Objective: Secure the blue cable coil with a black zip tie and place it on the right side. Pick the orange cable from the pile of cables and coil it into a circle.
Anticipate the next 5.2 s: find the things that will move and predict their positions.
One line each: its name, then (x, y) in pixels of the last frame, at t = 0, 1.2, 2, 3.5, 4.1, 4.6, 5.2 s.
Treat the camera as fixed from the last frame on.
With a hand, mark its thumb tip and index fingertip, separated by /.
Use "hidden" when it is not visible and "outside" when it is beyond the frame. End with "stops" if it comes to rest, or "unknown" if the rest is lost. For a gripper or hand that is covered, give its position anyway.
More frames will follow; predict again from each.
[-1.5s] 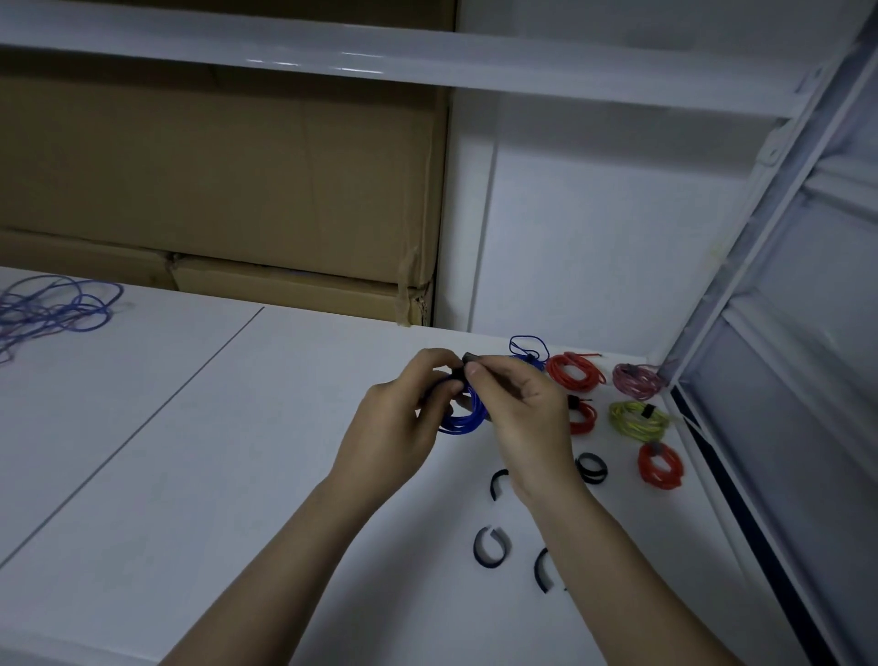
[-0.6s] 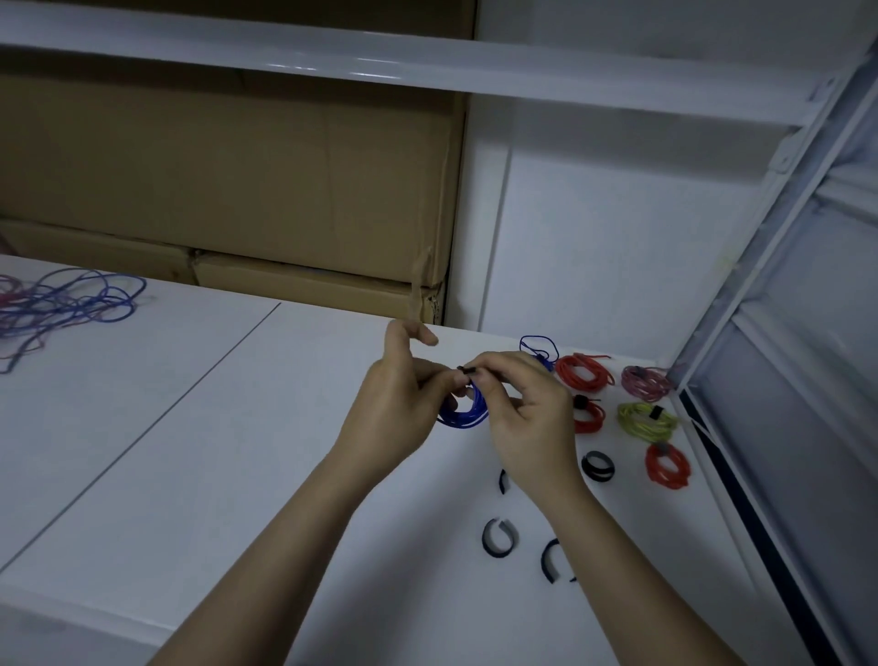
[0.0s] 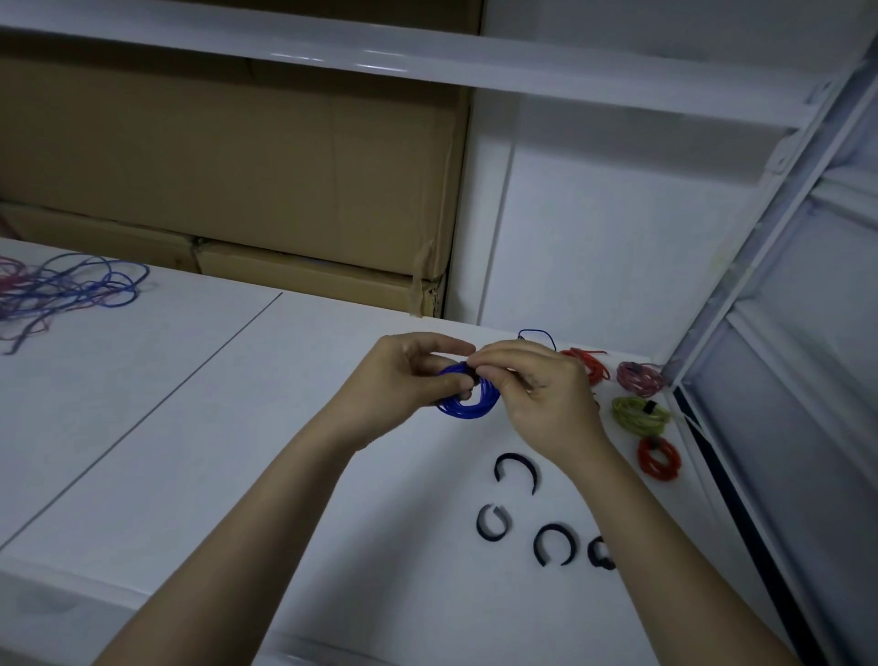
coiled blue cable: (468, 393) (526, 395) (493, 401) hidden hidden hidden hidden
tangled pile of blue cables: (55, 290) (55, 290) (55, 290) outside outside outside outside
left hand: (467, 383)/(475, 351) (523, 388)/(512, 367) (102, 314)/(85, 294) outside outside outside outside
right hand: (489, 361)/(472, 354) (599, 390)/(605, 389) (256, 307)/(258, 290) outside outside outside/(4, 341) outside

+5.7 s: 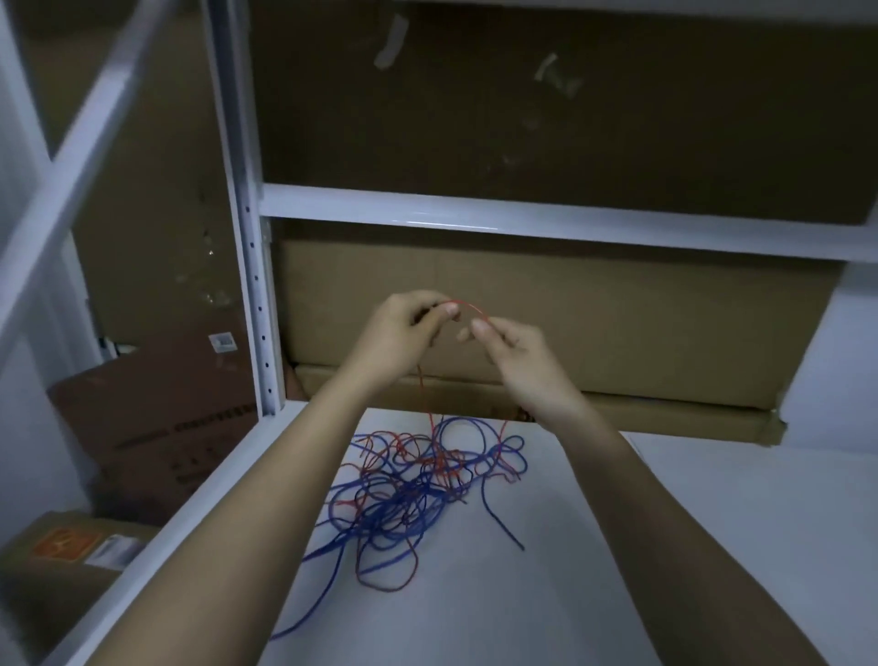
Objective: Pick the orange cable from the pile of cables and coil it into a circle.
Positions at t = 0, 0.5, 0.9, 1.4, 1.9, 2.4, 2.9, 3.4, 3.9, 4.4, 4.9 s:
thin orange cable: (464, 305) (482, 354) (481, 378) (479, 612) (490, 604) (515, 351) (423, 396) (417, 465) (400, 479) (379, 465) (389, 445)
left hand: (456, 307)/(460, 324) (439, 411)/(442, 438) (457, 357)/(458, 383) (441, 527)/(443, 533) (460, 464)/(474, 456) (491, 343)/(498, 369) (402, 339)/(421, 330) (408, 445)/(423, 453) (395, 453)/(414, 474) (371, 426)/(398, 436) (375, 425)/(399, 431)
right hand: (478, 316)/(457, 333) (544, 339)/(546, 339) (498, 397)/(483, 372) (498, 478)/(503, 487) (524, 437)/(528, 447) (534, 351)/(531, 361) (435, 435)/(433, 434) (424, 469)/(426, 457) (414, 455)/(405, 460) (406, 488)/(400, 483) (413, 503)/(403, 493)

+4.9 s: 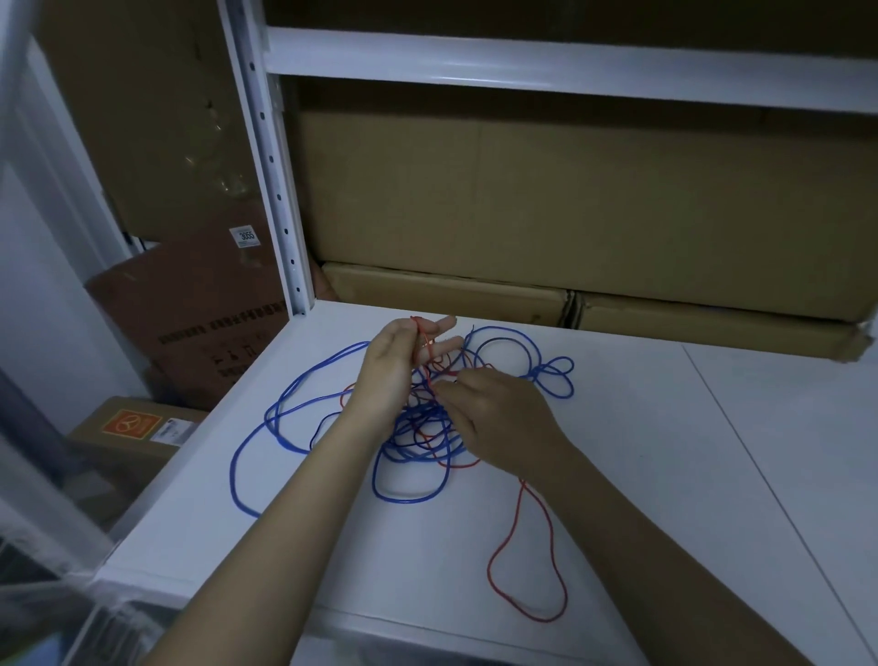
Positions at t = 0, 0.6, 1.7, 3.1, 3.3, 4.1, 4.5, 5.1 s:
thin orange cable: (425, 346) (451, 366) (463, 368) (421, 334) (430, 327) (456, 346) (430, 339) (437, 334)
left hand: (412, 324)/(439, 331) (451, 347)/(473, 381) (444, 338)/(455, 386) (411, 308)/(436, 314) (433, 318)/(450, 324) (444, 330)/(468, 350) (425, 341)/(437, 351) (426, 313)/(461, 325)
right hand: (453, 406)/(443, 395) (468, 347)/(451, 346) (473, 355)/(472, 384) (467, 391)/(444, 390) (444, 419)/(443, 419) (479, 366)/(465, 379) (451, 409)/(456, 424) (456, 386)/(437, 397)

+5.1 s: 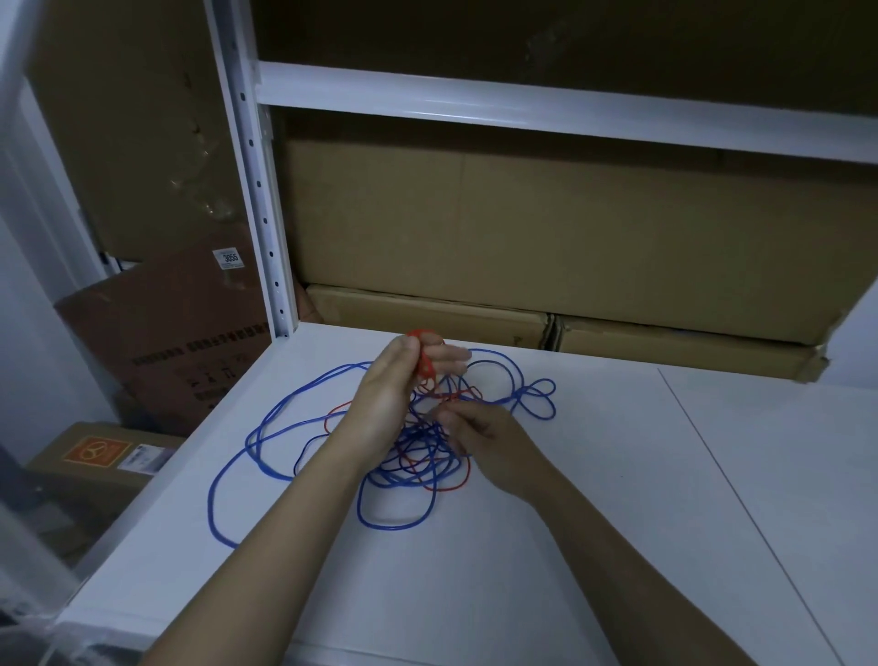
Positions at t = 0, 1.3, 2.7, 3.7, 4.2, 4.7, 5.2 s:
thin orange cable: (424, 358) (431, 308) (421, 357) (403, 337) (447, 396) (429, 362) (431, 377)
left hand: (414, 338)/(448, 349) (408, 283)/(426, 317) (400, 333)/(405, 367) (394, 316)/(425, 320) (448, 357)/(468, 418) (411, 340)/(433, 370) (430, 381)/(442, 397)
right hand: (442, 410)/(424, 421) (528, 303)/(507, 311) (456, 427)/(452, 448) (431, 439)/(438, 450) (468, 360)/(467, 367) (453, 389)/(435, 405) (429, 438)/(428, 450)

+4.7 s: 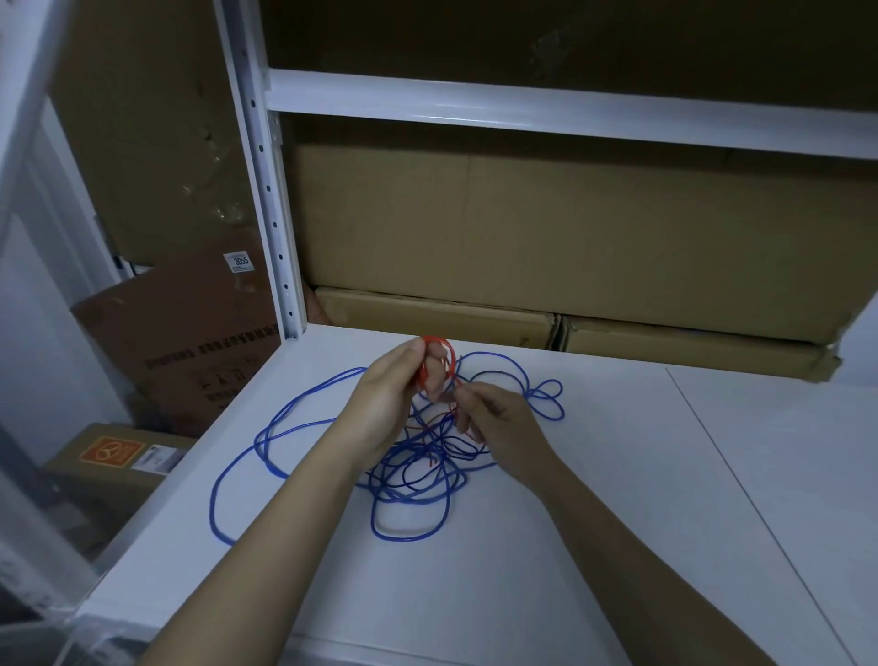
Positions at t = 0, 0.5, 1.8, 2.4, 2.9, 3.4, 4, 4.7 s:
thin orange cable: (436, 361) (438, 376) (429, 357) (450, 378) (440, 366) (421, 363) (435, 422) (423, 395)
left hand: (419, 340)/(440, 369) (437, 380)/(449, 396) (408, 328)/(442, 347) (452, 371)/(464, 394) (425, 338)/(449, 371) (428, 368)/(436, 379) (430, 380)/(427, 434) (431, 392)/(435, 414)
right hand: (460, 388)/(442, 404) (437, 436)/(436, 448) (474, 412)/(460, 407) (476, 378)/(469, 384) (468, 388)/(458, 402) (444, 432)/(442, 445) (467, 402)/(445, 416) (436, 450)/(432, 457)

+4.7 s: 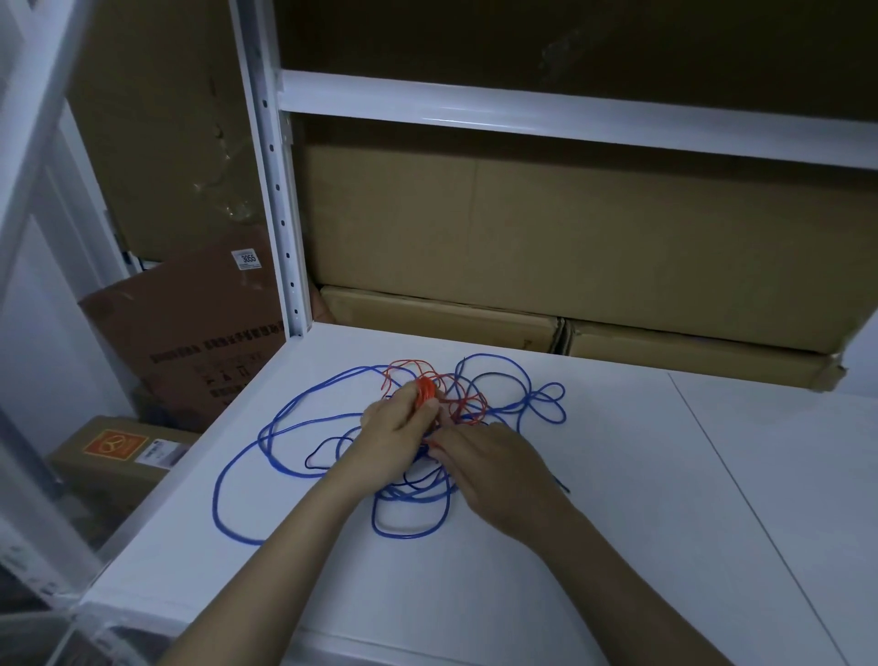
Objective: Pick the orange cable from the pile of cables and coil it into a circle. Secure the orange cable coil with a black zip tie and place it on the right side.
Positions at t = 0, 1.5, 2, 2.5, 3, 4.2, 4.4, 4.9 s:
thin orange cable: (427, 394) (451, 421) (477, 436) (708, 494) outside outside outside outside
left hand: (434, 391)/(438, 413) (437, 380)/(460, 395) (474, 404)/(481, 412) (712, 464)/(717, 493) outside outside outside outside
right hand: (439, 449)/(435, 455) (465, 406)/(452, 420) (486, 404)/(472, 417) (730, 477)/(690, 495) outside outside outside outside

